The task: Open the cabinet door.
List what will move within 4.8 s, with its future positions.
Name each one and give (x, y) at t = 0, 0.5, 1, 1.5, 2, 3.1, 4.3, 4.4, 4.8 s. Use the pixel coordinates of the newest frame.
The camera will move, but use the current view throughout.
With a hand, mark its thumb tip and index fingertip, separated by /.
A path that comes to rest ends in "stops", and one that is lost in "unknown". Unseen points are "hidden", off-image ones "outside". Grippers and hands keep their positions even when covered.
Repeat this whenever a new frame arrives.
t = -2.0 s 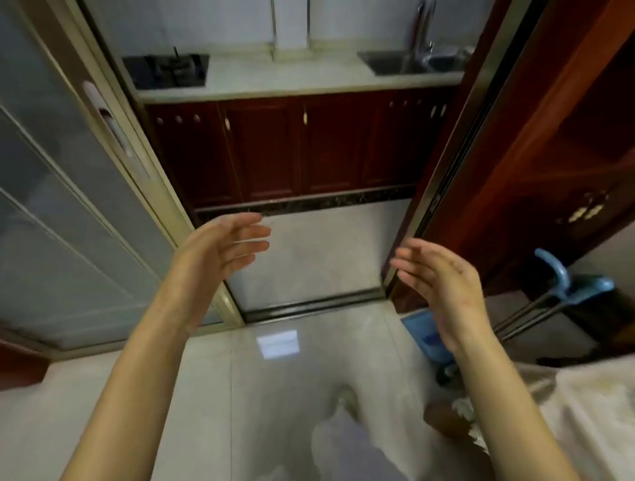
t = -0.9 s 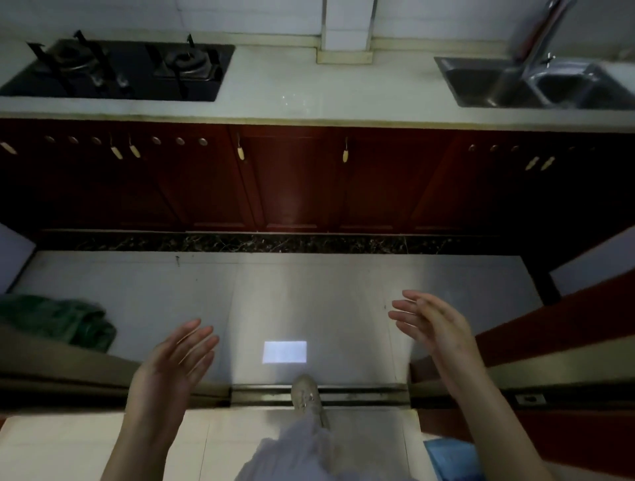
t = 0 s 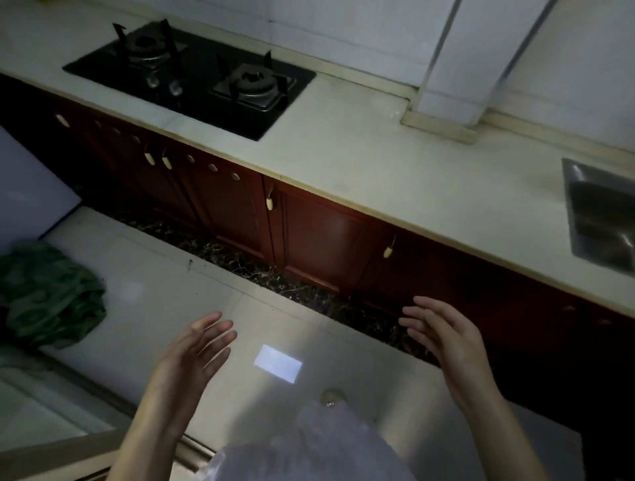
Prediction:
red-brown wooden cabinet door: (136, 167) (136, 167) (136, 167) (136, 167) (136, 167) (140, 162) (106, 155) (98, 151) (71, 152)
left hand: (201, 326)/(220, 315) (96, 309)/(111, 287) outside outside (31, 124)/(39, 116) (137, 156)/(145, 147) (77, 168)/(88, 160) (72, 161)/(75, 150) (32, 163)/(30, 154)
right hand: (426, 310)/(413, 299) (308, 203)/(294, 197) (175, 141)/(164, 138) (109, 107)/(98, 105) (128, 109)/(121, 107) (145, 159)/(154, 156) (102, 156)/(99, 148) (96, 157)/(92, 149) (35, 179)/(39, 168)

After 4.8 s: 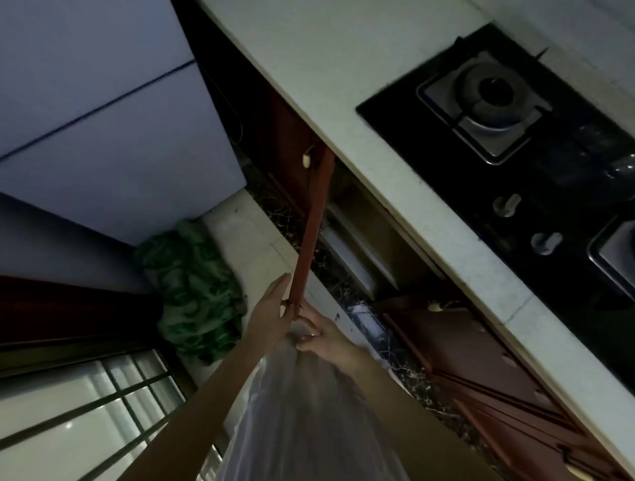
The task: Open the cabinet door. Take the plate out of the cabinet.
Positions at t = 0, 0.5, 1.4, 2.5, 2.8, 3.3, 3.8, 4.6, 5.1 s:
red-brown wooden cabinet door: (312, 233) (285, 216) (263, 214) (266, 227) (312, 254) stops
lavender plate with beige underside: hidden hidden hidden hidden hidden (428, 233) (428, 233) (440, 215) (411, 221)
left hand: (293, 301)/(287, 272) (231, 277)/(233, 245) (207, 247)/(207, 221) (208, 269)/(204, 237) (288, 267)/(288, 245) (353, 219)/(361, 204) (392, 200)/(401, 190) (417, 192)/(423, 178) (382, 201)/(384, 180)
right hand: (297, 346)/(293, 301) (227, 309)/(223, 269) (215, 261)/(228, 235) (327, 279)/(334, 260) (378, 285)/(388, 265) (387, 262)/(405, 241) (423, 260)/(447, 248) (458, 239)/(464, 229) (431, 242)/(451, 229)

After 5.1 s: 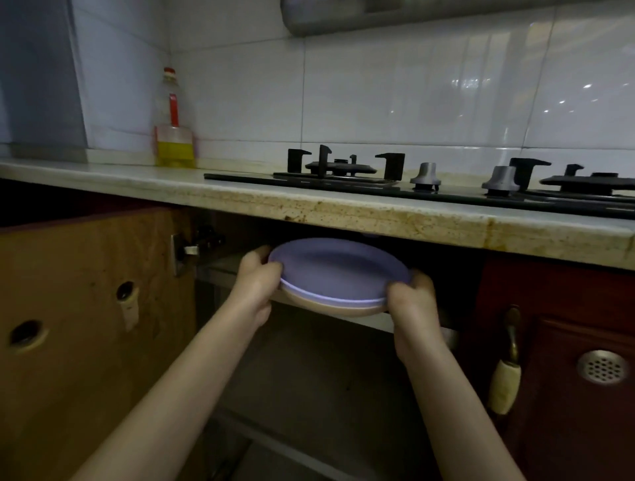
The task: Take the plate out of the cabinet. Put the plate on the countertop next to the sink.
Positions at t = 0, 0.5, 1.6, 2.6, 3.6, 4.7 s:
lavender plate with beige underside: (339, 275) (251, 294) (117, 90) hidden hidden hidden
left hand: (281, 265)/(272, 246) (180, 291)/(161, 259) outside unknown
right hand: (386, 288)/(398, 264) (304, 317)/(310, 274) (201, 24)/(242, 98) unknown

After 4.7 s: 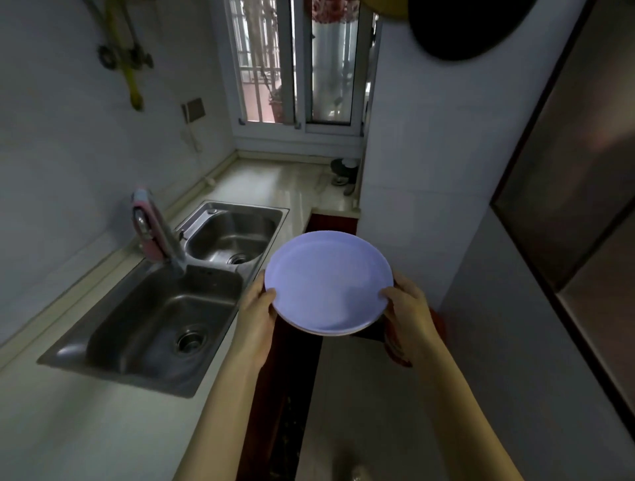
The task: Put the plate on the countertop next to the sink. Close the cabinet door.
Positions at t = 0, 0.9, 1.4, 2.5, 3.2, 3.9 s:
lavender plate with beige underside: (328, 283) (306, 179) (278, 168) (259, 188) (254, 190) (254, 190)
left hand: (281, 287)/(281, 263) (285, 178)/(284, 169) (260, 164)/(259, 160) (248, 186)/(243, 180) (216, 180)/(210, 181) (185, 240)/(179, 229)
right hand: (379, 293)/(370, 271) (331, 175)/(325, 162) (296, 157)/(296, 155) (275, 179)/(271, 178) (259, 161)/(254, 161) (203, 184)/(198, 182)

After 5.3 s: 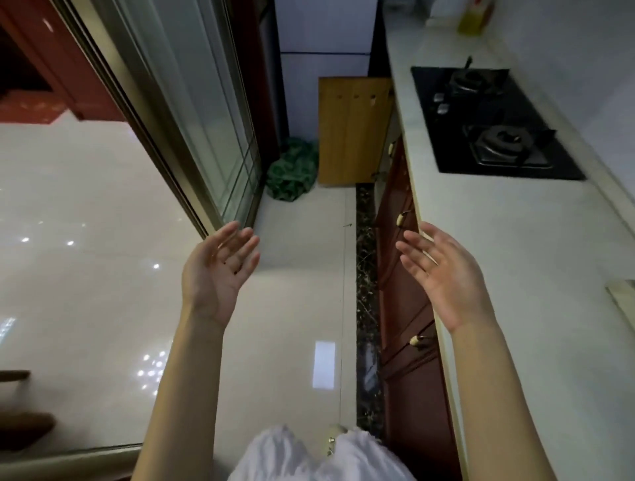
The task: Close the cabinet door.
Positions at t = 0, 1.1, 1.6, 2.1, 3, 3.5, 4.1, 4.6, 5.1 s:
red-brown wooden cabinet door: (352, 131) (352, 131) (352, 131) (352, 131) (364, 128) (365, 137) (373, 147) (384, 155) (385, 159)
left hand: (220, 234)/(240, 225) (256, 92)/(265, 88) (276, 41)/(283, 36) (286, 35)/(293, 32) (326, 68)/(326, 79) (329, 78)/(329, 88) (353, 97)/(351, 109) (381, 101)/(380, 115) (392, 105)/(395, 119)
right hand: (433, 235)/(418, 223) (364, 86)/(361, 81) (358, 35)/(355, 32) (350, 35)/(348, 32) (326, 80)/(319, 81) (329, 93)/(320, 94) (349, 117)/(343, 105) (381, 126)/(378, 119) (396, 131)/(396, 121)

